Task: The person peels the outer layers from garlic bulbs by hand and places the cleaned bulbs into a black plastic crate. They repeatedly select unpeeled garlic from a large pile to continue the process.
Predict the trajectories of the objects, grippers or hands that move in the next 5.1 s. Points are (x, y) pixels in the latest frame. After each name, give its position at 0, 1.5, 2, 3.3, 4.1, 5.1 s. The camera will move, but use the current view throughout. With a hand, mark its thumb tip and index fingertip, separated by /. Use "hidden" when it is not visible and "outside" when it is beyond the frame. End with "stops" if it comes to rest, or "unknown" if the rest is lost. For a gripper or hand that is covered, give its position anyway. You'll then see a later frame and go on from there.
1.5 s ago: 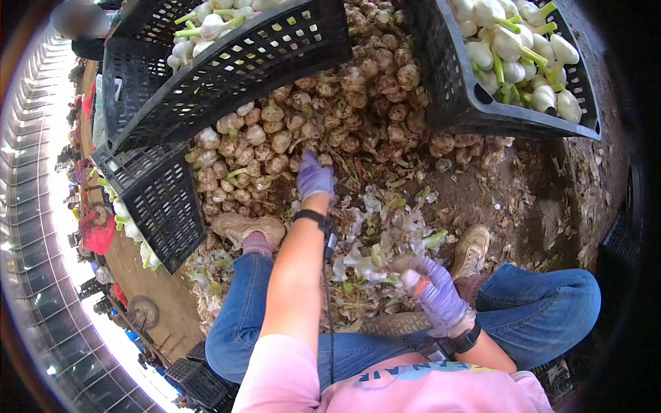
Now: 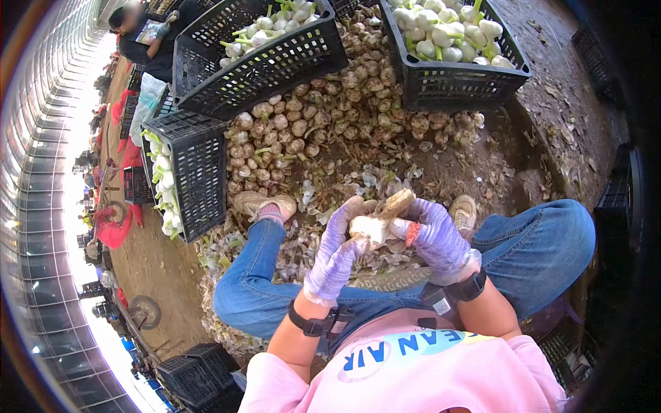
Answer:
garlic bulb with green stem: (369, 229) (352, 222) (355, 228) (358, 229) (355, 229) (223, 23)
left hand: (366, 241)/(361, 203) (337, 215)/(350, 201) (332, 213)/(350, 192) (342, 218)/(338, 189) (336, 216)/(335, 194) (247, 89)/(244, 89)
right hand: (392, 224)/(385, 212) (427, 196)/(414, 185) (383, 238)/(378, 204) (381, 238)/(380, 225) (380, 243)/(375, 232) (384, 210)/(376, 200)

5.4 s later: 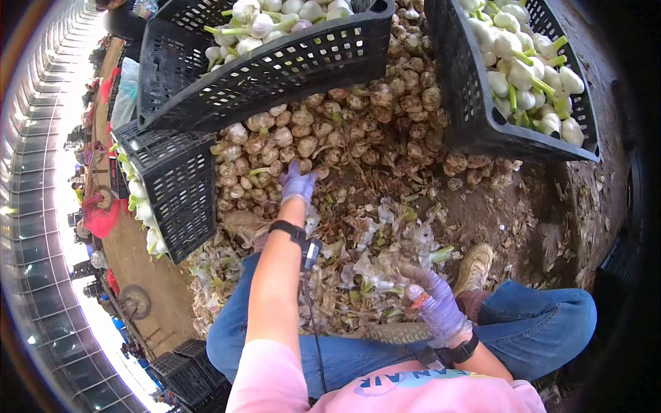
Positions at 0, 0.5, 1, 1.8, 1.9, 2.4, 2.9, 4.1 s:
large garlic bulb with thick stem: (304, 166) (378, 232) (404, 341) (401, 340) (398, 341) (400, 333) (392, 328) (389, 319)
left hand: (311, 174)/(291, 164) (385, 257)/(368, 206) (412, 378)/(398, 351) (401, 387)/(400, 325) (397, 383)/(398, 322) (393, 366)/(382, 316) (390, 374)/(394, 319) (352, 322)/(382, 302)
right hand: (410, 290)/(404, 274) (406, 305)/(404, 290) (444, 366)/(429, 338) (433, 352)/(424, 332) (430, 354)/(422, 335) (431, 334)/(425, 307) (463, 339)/(435, 321) (452, 346)/(457, 329)

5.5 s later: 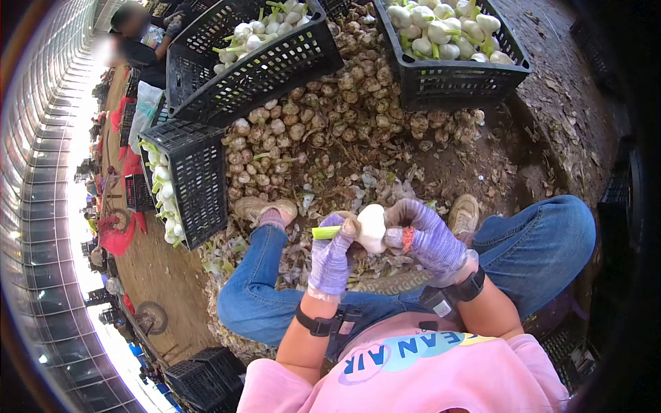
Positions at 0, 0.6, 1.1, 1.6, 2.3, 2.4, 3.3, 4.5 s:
large garlic bulb with thick stem: (370, 228) outside outside hidden hidden hidden hidden hidden
garlic bulb with long stem: hidden hidden (340, 84) (356, 160) (371, 220) (370, 215) (370, 214) (373, 225)
left hand: (348, 222)/(355, 221) (346, 70)/(340, 64) (343, 94)/(344, 81) (370, 171)/(355, 146) (370, 235)/(367, 202) (368, 228)/(369, 198) (363, 210)/(367, 192) (385, 247)/(371, 198)
right hand: (387, 238)/(386, 215) (407, 187)/(406, 184) (401, 180)/(400, 174) (390, 206)/(389, 199) (398, 218)/(390, 208) (396, 218)/(389, 206) (397, 215)/(391, 210) (388, 225)/(383, 212)

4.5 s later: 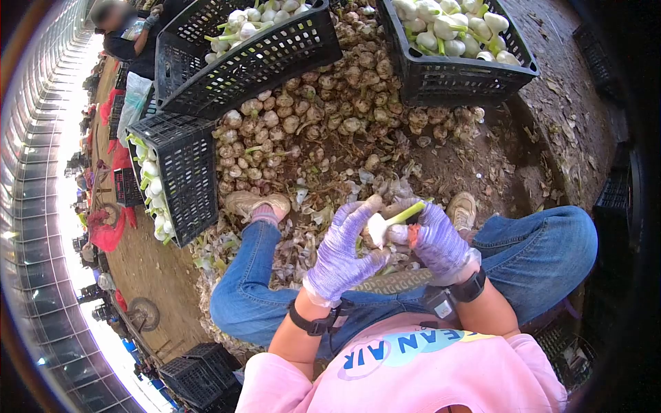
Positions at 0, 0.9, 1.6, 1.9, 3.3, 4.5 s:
garlic bulb with long stem: (377, 229) (374, 219) (375, 233) (380, 232) (376, 224) (205, 13)
left hand: (388, 252)/(376, 202) (370, 225)/(362, 192) (397, 257)/(365, 202) (384, 251)/(375, 206) (367, 231)/(363, 212) (212, 90)/(223, 75)
right hand: (394, 231)/(387, 216) (406, 213)/(400, 206) (397, 236)/(390, 215) (408, 213)/(397, 203) (402, 222)/(396, 212) (383, 227)/(387, 217)

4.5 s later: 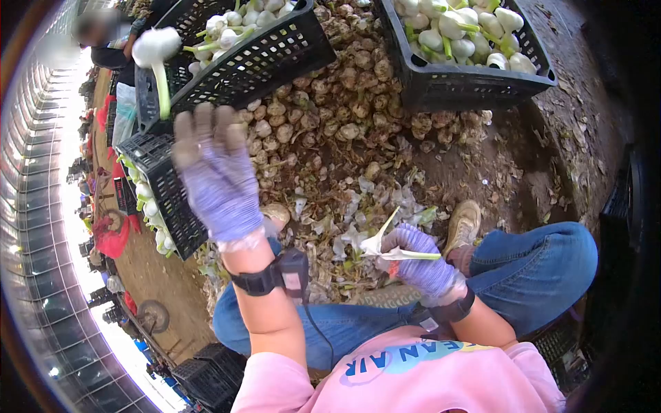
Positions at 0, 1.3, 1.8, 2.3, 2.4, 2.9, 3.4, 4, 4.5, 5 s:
small garlic bulb with stem: hidden (353, 317) (325, 325) (328, 332) (308, 336) (318, 318) (318, 330) (297, 309) (320, 241) (365, 213)
left hand: (177, 142)/(191, 114) (362, 323)/(341, 312) (327, 347)/(332, 296) (341, 339)/(298, 324) (318, 358)/(300, 310) (302, 321)/(309, 296) (285, 363)/(301, 320) (278, 324)/(285, 282) (303, 248)/(313, 230) (356, 204)/(362, 200)
right hand: (380, 262)/(384, 252) (373, 317)/(367, 288) (351, 345)/(349, 325) (339, 341)/(334, 318) (315, 348)/(314, 323) (326, 329)/(322, 306) (374, 294)/(346, 291) (340, 339)/(330, 307) (349, 313)/(341, 300) (358, 260)/(370, 264)

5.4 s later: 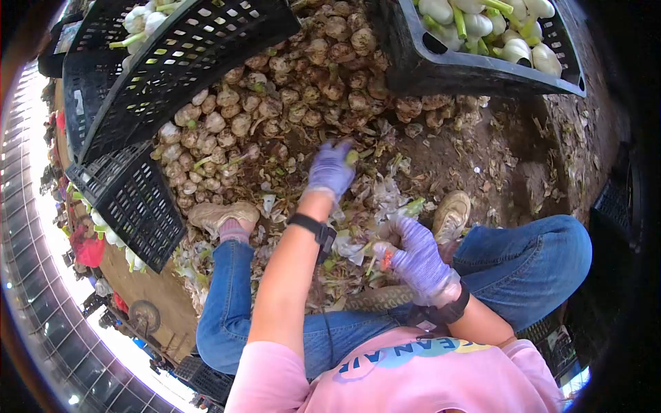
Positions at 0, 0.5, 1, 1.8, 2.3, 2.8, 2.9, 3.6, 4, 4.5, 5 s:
small garlic bulb with stem: (345, 161) (340, 267) (323, 381) (313, 359) (298, 391) (316, 338) (299, 314) hidden hidden hidden hidden
round garlic bulb with stem: (353, 185) (363, 225) (348, 309) (342, 294) (310, 300) (325, 260) (308, 236) hidden hidden hidden hidden
garlic bulb with short stem: hidden hidden hidden hidden hidden hidden hidden (278, 153) (324, 231) (343, 357) (343, 346)
left hand: (353, 165)/(345, 146) (368, 281)/(347, 226) (360, 384)/(322, 367) (337, 366)/(315, 331) (278, 390)/(266, 357) (295, 327)/(297, 299) (267, 296)/(273, 274) (281, 158)/(267, 145) (340, 251)/(329, 210) (362, 365)/(332, 340) (307, 337)/(355, 320)
right hand: (379, 246)/(380, 239) (388, 270)/(384, 242) (357, 380)/(352, 362) (362, 378)/(351, 354) (463, 395)/(464, 378) (341, 405)/(334, 389) (341, 379)/(336, 364) (362, 261)/(358, 241) (370, 267)/(366, 246) (364, 366)/(357, 340) (364, 360)/(363, 340)

